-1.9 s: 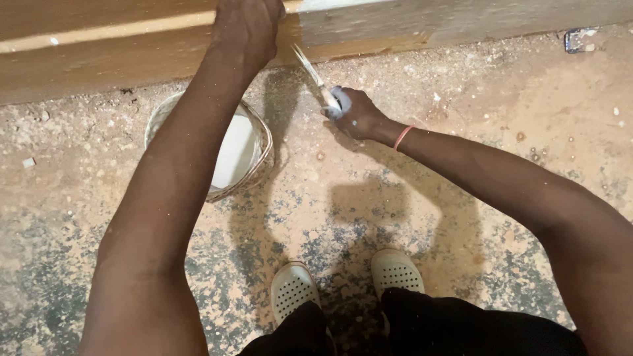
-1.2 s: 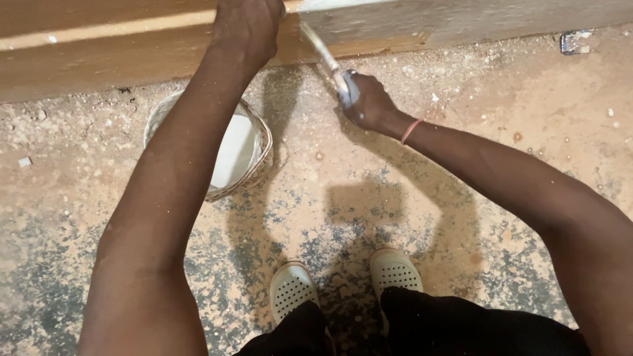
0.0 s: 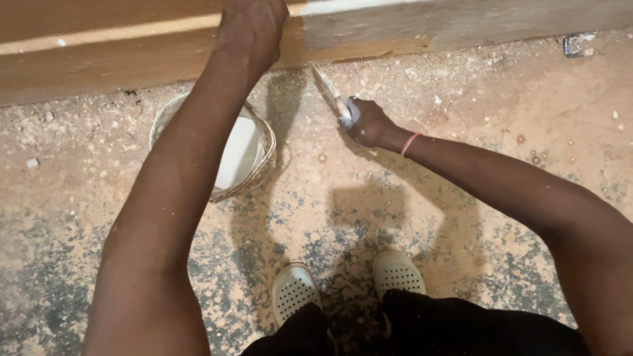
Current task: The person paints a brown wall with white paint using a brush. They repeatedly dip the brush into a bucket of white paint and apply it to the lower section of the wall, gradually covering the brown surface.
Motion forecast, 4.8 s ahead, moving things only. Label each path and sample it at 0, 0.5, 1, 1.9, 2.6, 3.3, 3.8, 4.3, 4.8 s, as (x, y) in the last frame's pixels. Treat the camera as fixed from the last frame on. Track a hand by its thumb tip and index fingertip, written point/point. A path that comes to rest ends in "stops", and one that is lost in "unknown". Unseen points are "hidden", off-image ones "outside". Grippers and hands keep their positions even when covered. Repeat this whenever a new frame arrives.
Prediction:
wide paintbrush with pale bristles: (333, 95) (354, 80) (338, 79) (369, 77) (326, 90) (426, 70) (381, 72) (453, 75) (336, 85)
right hand: (340, 121)/(348, 115) (343, 109)/(346, 103) (331, 109)/(333, 100) (360, 107)/(364, 100) (335, 117)/(340, 113) (415, 90)/(404, 89) (390, 91)/(381, 93) (441, 83)/(440, 83) (351, 91)/(343, 87)

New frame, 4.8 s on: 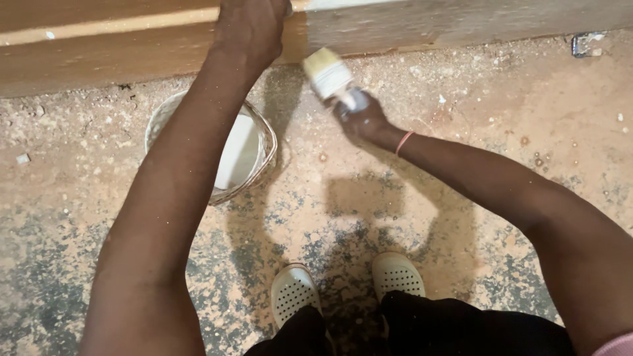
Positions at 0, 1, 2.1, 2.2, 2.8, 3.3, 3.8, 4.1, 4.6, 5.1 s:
wide paintbrush with pale bristles: (335, 84) (364, 81) (347, 83) (385, 73) (394, 93) (216, 126) (205, 129) (266, 115) (262, 118) (290, 107)
left hand: (267, 29)/(283, 13) (267, 30)/(279, 19) (266, 31)/(283, 14) (266, 30)/(281, 21) (274, 39)/(282, 14) (107, 74)/(104, 56) (114, 72)/(111, 54) (132, 55)/(128, 36) (149, 50)/(143, 36) (149, 55)/(142, 39)
right hand: (350, 91)/(342, 86) (378, 90)/(371, 88) (351, 102)/(349, 93) (383, 92)/(384, 84) (411, 123)/(405, 107) (241, 107)/(231, 104) (227, 100)/(233, 100) (310, 72)/(321, 75) (300, 112)/(288, 99) (346, 86)/(326, 82)

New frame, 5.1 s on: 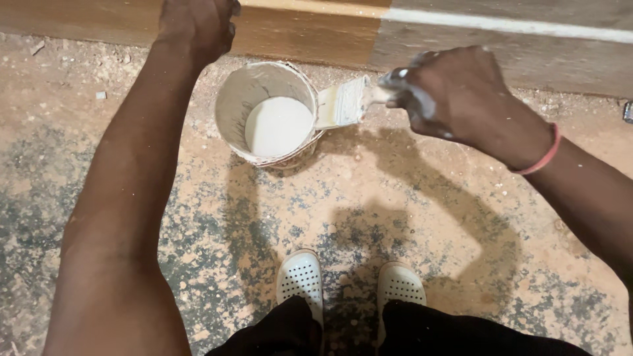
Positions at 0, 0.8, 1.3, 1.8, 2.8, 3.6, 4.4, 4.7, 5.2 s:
wide paintbrush with pale bristles: (352, 101) (335, 115) (355, 113) (398, 125) (392, 92) (455, 100) (497, 96) (522, 104) (462, 96)
left hand: (232, 26)/(230, 10) (228, 28)/(228, 13) (228, 23)/(229, 10) (264, 14)/(265, 3) (330, 61)/(328, 18) (336, 61)/(341, 17) (332, 60)/(329, 11) (335, 56)/(333, 8) (334, 57)/(332, 5)
right hand: (412, 93)/(393, 86) (369, 123)/(372, 109) (388, 123)/(390, 105) (416, 145)/(427, 141) (399, 106)/(396, 112) (455, 114)/(451, 119) (495, 114)/(494, 114) (507, 120)/(502, 115) (460, 120)/(457, 124)

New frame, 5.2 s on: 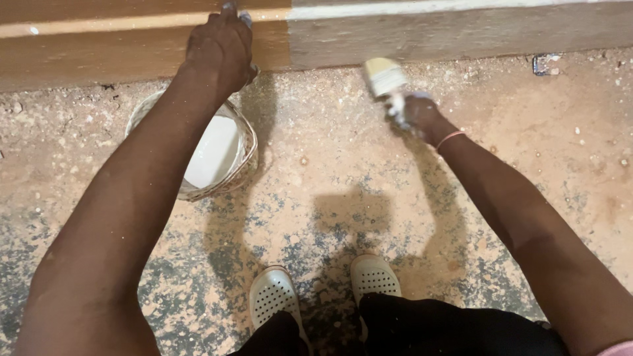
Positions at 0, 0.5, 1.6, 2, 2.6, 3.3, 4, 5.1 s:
wide paintbrush with pale bristles: (390, 85) (449, 84) (407, 76) (414, 71) (362, 89) (466, 74) (473, 60) (506, 60)
left hand: (254, 71)/(238, 19) (252, 76)/(236, 30) (256, 73)/(243, 32) (256, 72)/(242, 30) (255, 70)/(240, 33) (253, 69)/(240, 33) (256, 64)/(242, 31) (253, 56)/(241, 36)
right hand: (393, 108)/(391, 112) (448, 95)/(440, 92) (410, 98)/(404, 97) (422, 92)/(416, 90) (383, 106)/(374, 112) (458, 91)/(454, 86) (470, 84)/(468, 79) (489, 83)/(484, 77)

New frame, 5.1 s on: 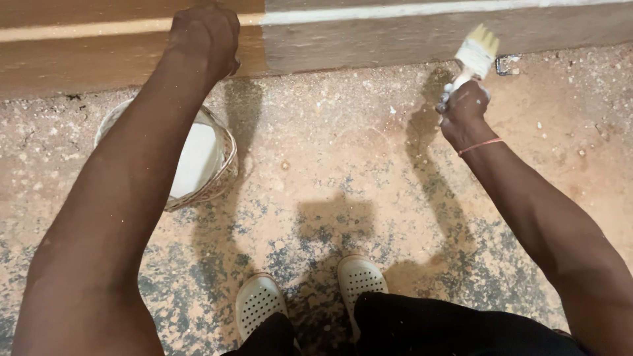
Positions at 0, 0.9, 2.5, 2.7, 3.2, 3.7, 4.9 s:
wide paintbrush with pale bristles: (473, 62) (337, 75) (303, 90) (312, 68) (284, 74) (318, 66) (272, 102)
left hand: (235, 60)/(222, 41) (224, 44)/(230, 35) (224, 49)/(233, 41) (224, 45)/(232, 36) (225, 44)/(235, 36) (225, 50)/(231, 32) unknown
right hand: (459, 83)/(454, 79) (329, 101)/(335, 92) (317, 114)/(316, 112) (316, 95)/(316, 95) (296, 104)/(297, 102) (313, 92)/(311, 94) (276, 122)/(281, 117)

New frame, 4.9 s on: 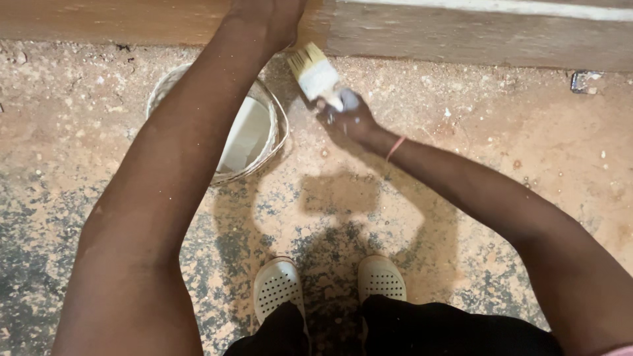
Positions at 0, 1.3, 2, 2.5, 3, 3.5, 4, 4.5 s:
wide paintbrush with pale bristles: (320, 82) (361, 86) (225, 110) (248, 105) (263, 108) (316, 110) (295, 120) (363, 103)
right hand: (321, 103)/(326, 99) (347, 100)/(347, 100) (265, 103)/(251, 98) (253, 87)/(261, 87) (289, 90)/(293, 88) (370, 102)/(339, 95) (325, 124)/(324, 125) (393, 131)/(387, 132)

